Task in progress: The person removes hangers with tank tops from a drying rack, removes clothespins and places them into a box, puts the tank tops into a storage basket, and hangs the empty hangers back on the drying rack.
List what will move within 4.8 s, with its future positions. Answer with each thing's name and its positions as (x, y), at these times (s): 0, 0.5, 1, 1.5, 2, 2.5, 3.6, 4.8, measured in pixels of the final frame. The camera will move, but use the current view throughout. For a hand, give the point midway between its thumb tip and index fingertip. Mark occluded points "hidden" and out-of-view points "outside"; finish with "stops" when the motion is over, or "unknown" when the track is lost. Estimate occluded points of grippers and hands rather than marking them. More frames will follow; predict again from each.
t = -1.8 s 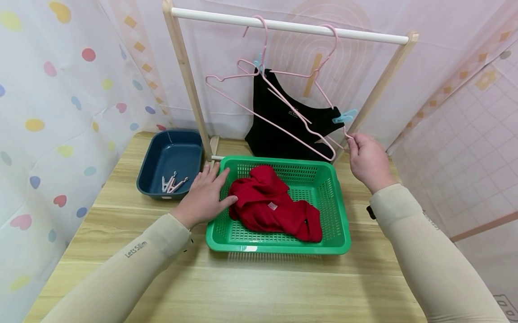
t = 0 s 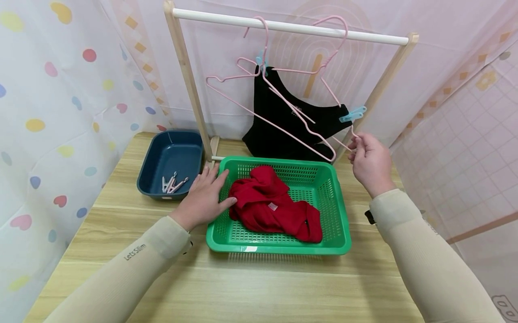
pink wire hanger: (312, 93) (321, 95) (331, 99) (338, 108) (340, 119) (341, 132) (321, 163) (304, 183)
black tank top: (286, 126) (292, 126) (298, 128) (303, 133) (308, 139) (310, 145) (302, 162) (295, 176)
light blue clothespin: (262, 62) (272, 62) (283, 65) (290, 74) (294, 85) (296, 98) (280, 135) (260, 166)
light blue clothespin: (353, 115) (363, 119) (372, 125) (377, 135) (380, 146) (379, 159) (363, 182) (349, 196)
right hand: (339, 140) (349, 144) (355, 149) (361, 157) (364, 168) (363, 180) (349, 203) (342, 215)

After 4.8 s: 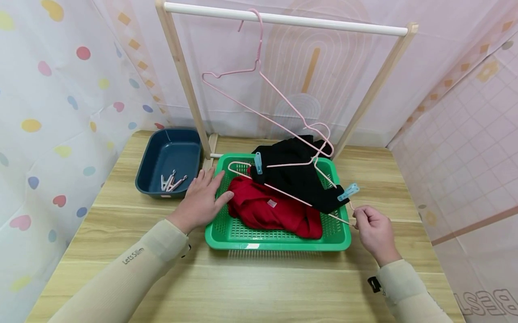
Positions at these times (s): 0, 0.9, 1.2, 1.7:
light blue clothespin: (258, 163) (255, 175) stops
left hand: (217, 181) (213, 170) (219, 153) (238, 146)

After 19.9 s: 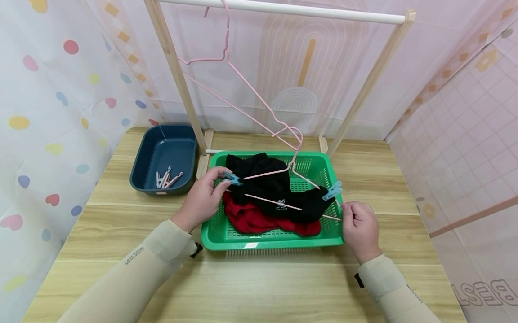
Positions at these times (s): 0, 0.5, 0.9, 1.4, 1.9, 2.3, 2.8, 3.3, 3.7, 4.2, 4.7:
light blue clothespin: (232, 179) (233, 179) (233, 178) (232, 177) (231, 176) (229, 174) (221, 170) (200, 160) (182, 157) (173, 165) (174, 169)
left hand: (220, 178) (220, 178) (219, 176) (218, 174) (218, 174) (215, 171) (204, 167) (186, 158) (168, 154) (164, 157) (169, 169)

